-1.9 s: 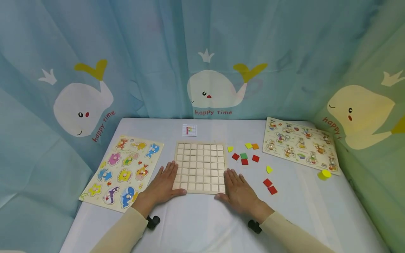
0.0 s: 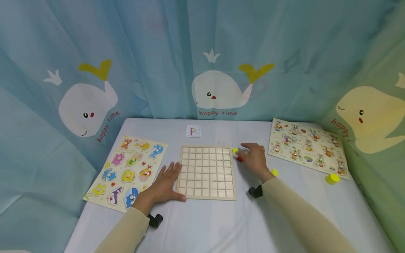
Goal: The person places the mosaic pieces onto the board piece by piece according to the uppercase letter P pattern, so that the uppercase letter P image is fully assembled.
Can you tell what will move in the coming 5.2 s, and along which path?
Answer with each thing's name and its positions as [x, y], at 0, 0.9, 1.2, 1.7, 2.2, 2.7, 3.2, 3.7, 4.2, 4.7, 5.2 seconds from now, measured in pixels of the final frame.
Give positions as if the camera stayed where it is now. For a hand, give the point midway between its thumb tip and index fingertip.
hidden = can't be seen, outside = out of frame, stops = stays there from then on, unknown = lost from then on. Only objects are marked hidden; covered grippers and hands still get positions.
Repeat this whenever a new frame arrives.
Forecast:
yellow rounded mosaic tile: [235, 150] [235, 150] [235, 150] [235, 151] [234, 151] [235, 151] [236, 150] [237, 149] [233, 145] [221, 151] [216, 152]
right hand: [247, 149] [244, 151] [244, 151] [244, 152] [244, 152] [244, 152] [244, 151] [245, 149] [242, 146] [229, 151] [225, 152]

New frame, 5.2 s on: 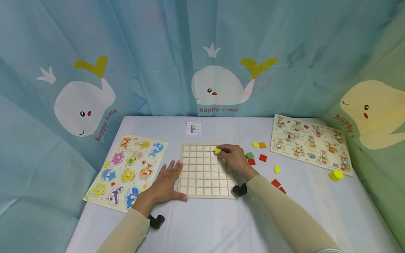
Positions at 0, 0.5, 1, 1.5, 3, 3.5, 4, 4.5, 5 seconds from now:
right hand: [226, 150] [223, 150] [223, 154] [222, 155] [272, 148] [277, 143] [272, 143] stops

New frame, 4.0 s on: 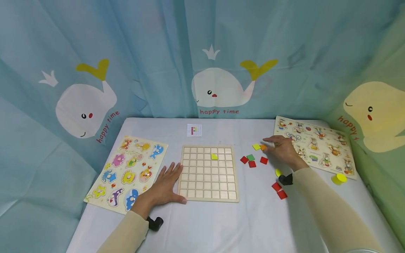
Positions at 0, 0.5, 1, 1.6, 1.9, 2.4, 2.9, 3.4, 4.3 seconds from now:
orange square mosaic tile: [263, 148] [264, 147] [264, 145] [260, 139] [252, 140] [238, 143] [225, 147] [219, 150] [211, 156]
right hand: [273, 145] [272, 147] [273, 145] [269, 140] [262, 140] [248, 143] [235, 147] [228, 150] [220, 157]

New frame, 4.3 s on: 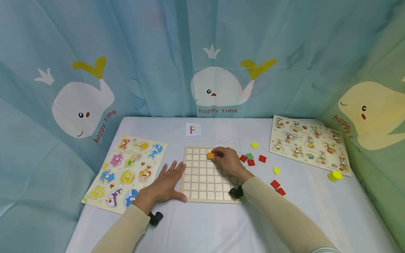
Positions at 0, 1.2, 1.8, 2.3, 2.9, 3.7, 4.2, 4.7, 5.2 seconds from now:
right hand: [219, 156] [219, 158] [219, 158] [218, 158] [221, 152] [249, 147] [279, 156] [289, 180] [288, 193]

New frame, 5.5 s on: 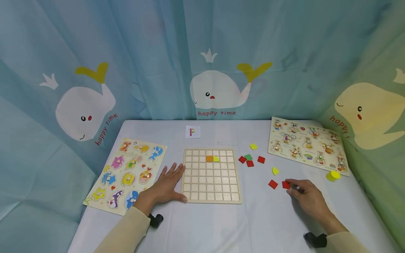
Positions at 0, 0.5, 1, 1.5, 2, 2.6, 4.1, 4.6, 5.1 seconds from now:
red square mosaic tile: [286, 185] [285, 185] [288, 181] [279, 174] [266, 166] [247, 158] [209, 152] [205, 155] [203, 157]
right hand: [295, 187] [296, 187] [297, 182] [289, 173] [276, 166] [256, 158] [218, 152] [214, 155] [211, 157]

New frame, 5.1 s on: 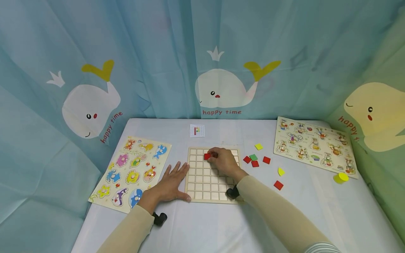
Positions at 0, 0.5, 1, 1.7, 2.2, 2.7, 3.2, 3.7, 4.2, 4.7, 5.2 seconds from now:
red square mosaic tile: [278, 185] [278, 185] [278, 185] [278, 185] [278, 185] [278, 185] [278, 185] [278, 185] [277, 185] [279, 184] [286, 175]
right hand: [215, 157] [215, 158] [215, 158] [217, 153] [227, 149] [257, 155] [282, 168] [286, 183] [286, 186] [288, 185] [294, 177]

